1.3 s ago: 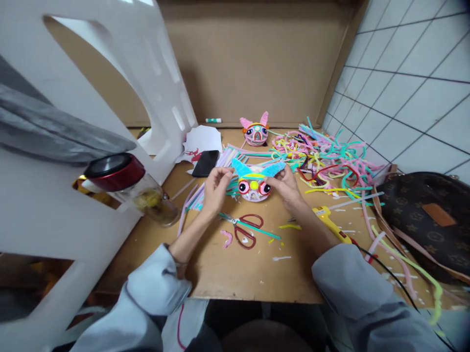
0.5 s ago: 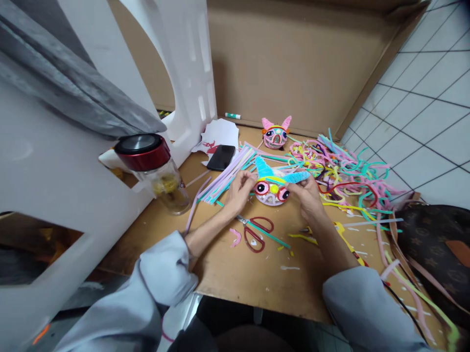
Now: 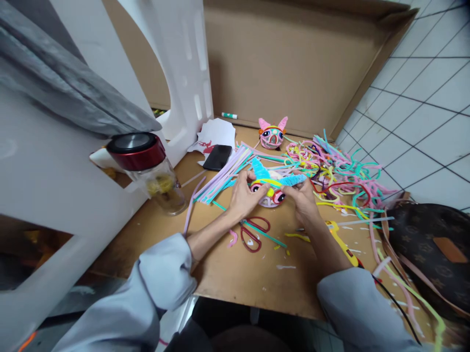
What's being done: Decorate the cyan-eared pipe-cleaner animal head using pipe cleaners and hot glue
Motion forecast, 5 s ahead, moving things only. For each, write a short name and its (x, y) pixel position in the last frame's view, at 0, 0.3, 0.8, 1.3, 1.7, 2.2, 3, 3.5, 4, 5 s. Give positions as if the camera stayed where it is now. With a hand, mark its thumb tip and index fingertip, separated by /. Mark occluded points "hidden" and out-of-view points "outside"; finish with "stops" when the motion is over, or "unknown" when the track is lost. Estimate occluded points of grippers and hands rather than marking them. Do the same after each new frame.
right hand: (281, 186)/(292, 172) (281, 186)/(292, 171) (280, 187)/(292, 174) (281, 187)/(292, 175) (279, 186)/(291, 177) (279, 187)/(290, 178) (280, 188)/(292, 178) (281, 188)/(292, 179) (281, 189)/(294, 181) (282, 189)/(296, 181)

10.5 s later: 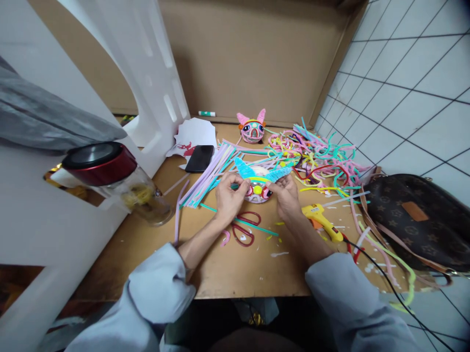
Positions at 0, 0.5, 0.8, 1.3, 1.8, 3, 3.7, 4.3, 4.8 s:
left hand: (247, 180)/(243, 190) (248, 180)/(243, 187) (252, 180)/(237, 176) (254, 182)/(239, 180) (252, 182)/(238, 181) (252, 181)/(238, 180) (251, 182)/(237, 181) (248, 181)/(249, 182) (249, 182)/(254, 179)

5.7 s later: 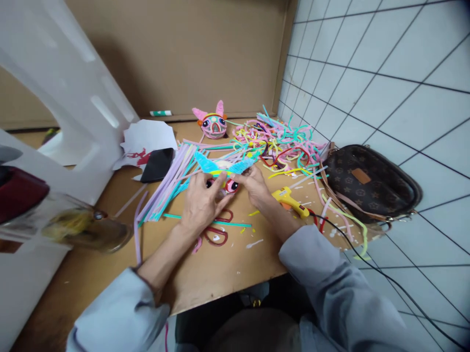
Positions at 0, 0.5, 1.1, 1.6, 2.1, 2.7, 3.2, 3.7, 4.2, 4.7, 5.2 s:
yellow hot glue gun: (289, 200) (281, 198) (285, 181) (261, 162) (258, 165) (255, 166) (256, 166) (256, 165) (275, 171) (286, 193) (291, 198)
right hand: (228, 175)/(238, 164) (277, 201)/(292, 196) (277, 190)/(291, 193) (261, 173)/(267, 167) (259, 176)/(264, 170) (256, 174)/(261, 171) (258, 175)/(262, 171) (259, 175)/(261, 170) (270, 182)/(278, 181) (279, 195)/(291, 189) (225, 172)/(233, 164)

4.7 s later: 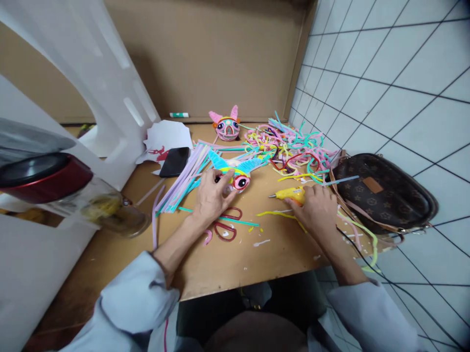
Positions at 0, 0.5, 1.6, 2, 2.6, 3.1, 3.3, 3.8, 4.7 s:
left hand: (235, 188)/(234, 172) (237, 187)/(234, 171) (236, 187)/(236, 172) (236, 187)/(236, 172) (236, 187)/(237, 173) (237, 188)/(228, 163) (222, 179)/(217, 160) (225, 172)/(216, 166) (228, 178)/(225, 174)
right hand: (287, 198)/(299, 193) (238, 171)/(246, 164) (239, 172)/(248, 165) (240, 173)/(247, 164) (240, 175)/(245, 166) (242, 175)/(246, 166) (243, 175)/(247, 163) (243, 176)/(248, 158) (243, 179)/(248, 159)

